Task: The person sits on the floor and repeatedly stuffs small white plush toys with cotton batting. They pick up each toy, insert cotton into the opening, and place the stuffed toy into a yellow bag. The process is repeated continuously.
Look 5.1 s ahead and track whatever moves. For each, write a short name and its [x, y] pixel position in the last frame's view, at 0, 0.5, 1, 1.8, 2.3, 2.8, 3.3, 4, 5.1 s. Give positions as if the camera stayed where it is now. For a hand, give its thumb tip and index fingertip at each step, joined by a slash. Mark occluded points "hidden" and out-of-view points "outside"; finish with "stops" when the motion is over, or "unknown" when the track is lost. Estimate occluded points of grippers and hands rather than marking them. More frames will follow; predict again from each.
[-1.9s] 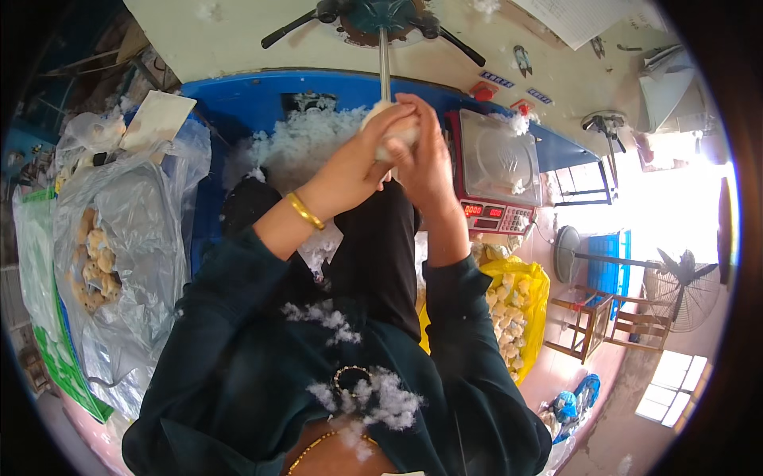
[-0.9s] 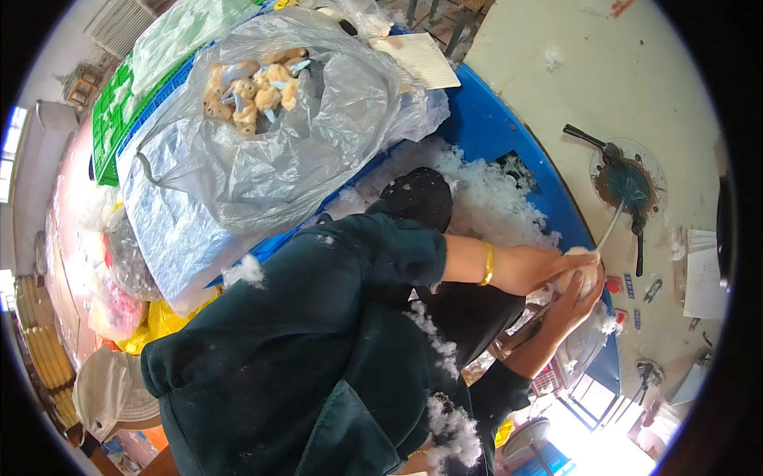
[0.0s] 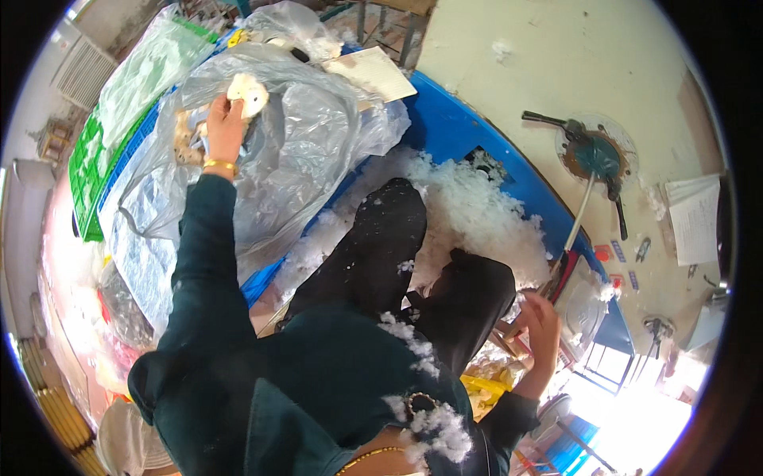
small cream plush toy: [248, 94] [502, 252] [561, 209] [564, 224] [549, 225] [559, 243] [568, 213] hidden hidden
small cream plush toy: hidden hidden hidden hidden hidden hidden hidden [243, 108] [541, 251]
left hand: [238, 100]/[241, 98] [504, 238]/[510, 230] [562, 193]/[563, 196] [570, 240]/[583, 202] [544, 243]/[568, 205] [545, 261]/[571, 227] [553, 244]/[575, 209] [264, 117]/[251, 114] [546, 238]/[548, 236]
right hand: [523, 306]/[525, 296] [519, 236]/[521, 232] [578, 196]/[569, 209] [577, 207]/[571, 215] [578, 225]/[569, 224] [556, 246]/[577, 236] [566, 225]/[579, 215] [522, 387]/[529, 387] [559, 250]/[554, 258]

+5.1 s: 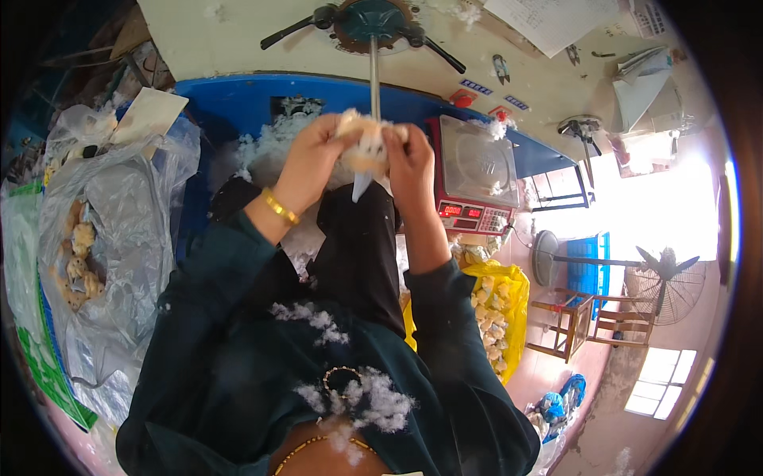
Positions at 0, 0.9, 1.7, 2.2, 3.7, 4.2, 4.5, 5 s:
small cream plush toy: [364, 148] [373, 120] [360, 108] [387, 147] hidden hidden hidden hidden
small cream plush toy: hidden hidden hidden hidden [334, 178] [367, 80] [372, 104] [353, 123]
left hand: [357, 133]/[360, 129] [382, 138]/[378, 87] [360, 138]/[364, 83] [99, 192]/[93, 191] [331, 173]/[332, 161] [362, 59]/[364, 68] [386, 122]/[377, 75] [359, 147]/[362, 91]
right hand: [384, 133]/[386, 143] [395, 96]/[386, 104] [340, 121]/[372, 84] [373, 157]/[399, 125] [352, 171]/[353, 165] [381, 58]/[373, 69] [388, 87]/[383, 93] [381, 101]/[381, 102]

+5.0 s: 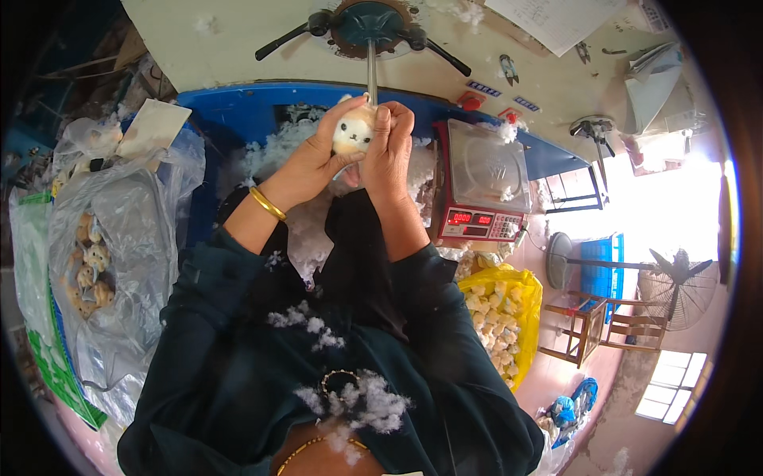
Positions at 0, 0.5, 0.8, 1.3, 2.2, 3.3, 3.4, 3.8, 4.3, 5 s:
small cream plush toy: [354, 133] [364, 122] [377, 132] hidden hidden hidden hidden hidden hidden hidden
small cream plush toy: hidden hidden hidden [94, 261] [366, 151] [348, 125] [358, 128] [377, 130] [380, 136] hidden
left hand: [361, 158]/[362, 100] [363, 159]/[363, 104] [199, 160]/[192, 139] [110, 256]/[105, 262] [350, 128]/[362, 132] [359, 145]/[355, 93] [368, 152]/[364, 100] [376, 158]/[378, 101] [141, 205]/[128, 197] [107, 244]/[107, 237]
right hand: [382, 110]/[384, 110] [350, 137]/[379, 98] [357, 137]/[384, 106] [460, 238]/[472, 217] [386, 130]/[379, 138] [373, 111]/[379, 106] [387, 107]/[382, 106] [355, 137]/[383, 102] [369, 134]/[390, 109] [449, 238]/[450, 228]

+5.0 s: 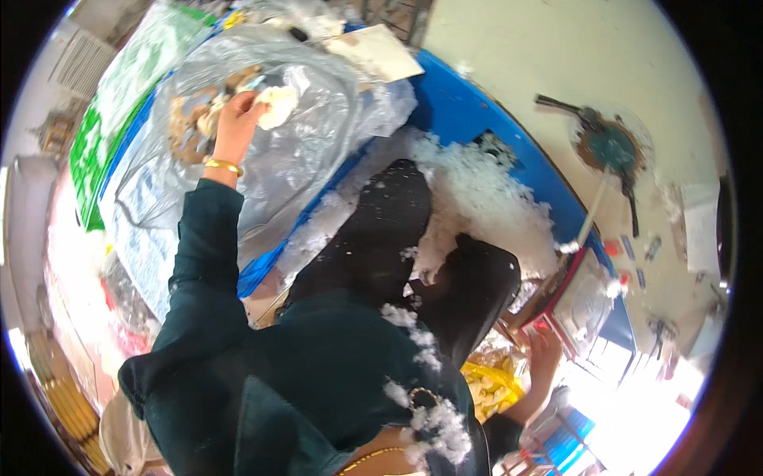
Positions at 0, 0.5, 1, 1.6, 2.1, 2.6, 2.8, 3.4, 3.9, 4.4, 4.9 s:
small cream plush toy: [275, 106] [517, 235] [569, 208] [575, 193] [569, 226] [578, 242] [561, 234] [574, 225] hidden hidden hidden
small cream plush toy: hidden hidden hidden hidden hidden hidden hidden hidden hidden [194, 151] [435, 160]
left hand: [257, 109]/[260, 103] [513, 215]/[516, 217] [571, 196]/[574, 201] [579, 181]/[576, 176] [569, 252]/[593, 221] [563, 261]/[594, 235] [545, 246]/[579, 223] [551, 246]/[586, 213] [259, 137]/[259, 126] [209, 162]/[202, 155] [417, 164]/[428, 139]
right hand: [531, 334]/[536, 327] [523, 234]/[524, 235] [590, 203]/[578, 207] [597, 187]/[583, 191] [592, 221]/[579, 216] [595, 242]/[588, 224] [543, 233]/[584, 219] [565, 228]/[586, 215] [537, 343]/[554, 331] [530, 311]/[536, 299] [466, 218]/[481, 195]

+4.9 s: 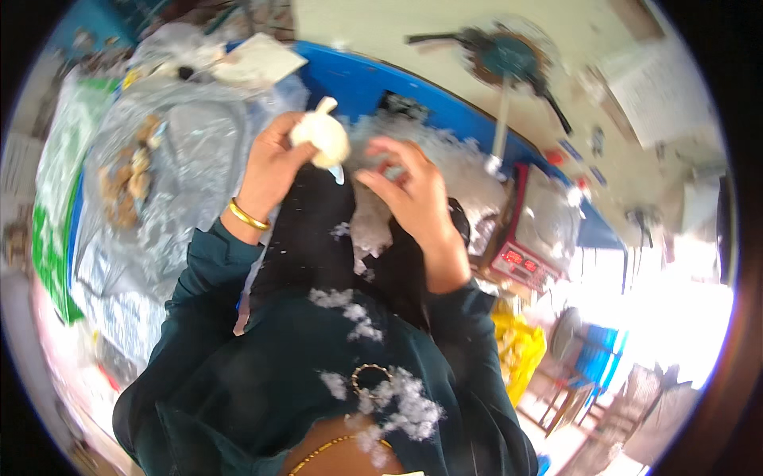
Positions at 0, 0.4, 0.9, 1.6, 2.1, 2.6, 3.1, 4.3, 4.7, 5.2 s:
small cream plush toy: [320, 137] [410, 168] [420, 185] [444, 180] [450, 191] [486, 111] [491, 154] [485, 150] [504, 197] hidden
left hand: [304, 147]/[306, 121] [406, 176]/[409, 141] [420, 188]/[431, 163] [439, 187]/[440, 179] [450, 175]/[451, 178] [480, 95]/[478, 101] [501, 177]/[512, 135] [407, 165]/[414, 111] [143, 173]/[135, 168] [188, 135]/[184, 120]
right hand: [364, 178]/[373, 151] [414, 186]/[428, 159] [429, 198]/[433, 189] [452, 203]/[457, 191] [464, 187]/[465, 186] [500, 99]/[494, 114] [508, 143]/[501, 148] [470, 158]/[500, 135] [490, 211]/[514, 187] [474, 245]/[474, 236]

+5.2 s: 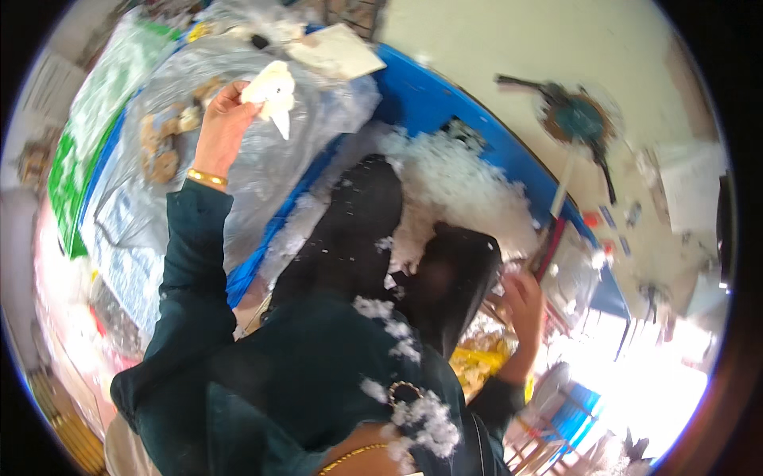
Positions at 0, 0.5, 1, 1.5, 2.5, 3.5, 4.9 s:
small cream plush toy: [272, 93] [489, 235] [550, 164] [548, 207] [540, 207] hidden hidden
small cream plush toy: hidden hidden hidden hidden hidden [212, 90] [546, 168]
left hand: [258, 106]/[257, 91] [485, 228]/[494, 216] [553, 148]/[547, 148] [545, 226]/[570, 192] [533, 217]/[564, 187] [219, 99]/[215, 92] [549, 158]/[545, 165]
right hand: [507, 286]/[508, 277] [503, 227]/[505, 224] [566, 155]/[559, 159] [563, 198]/[558, 198] [527, 201]/[560, 192] [525, 333]/[534, 322] [563, 168]/[557, 173]

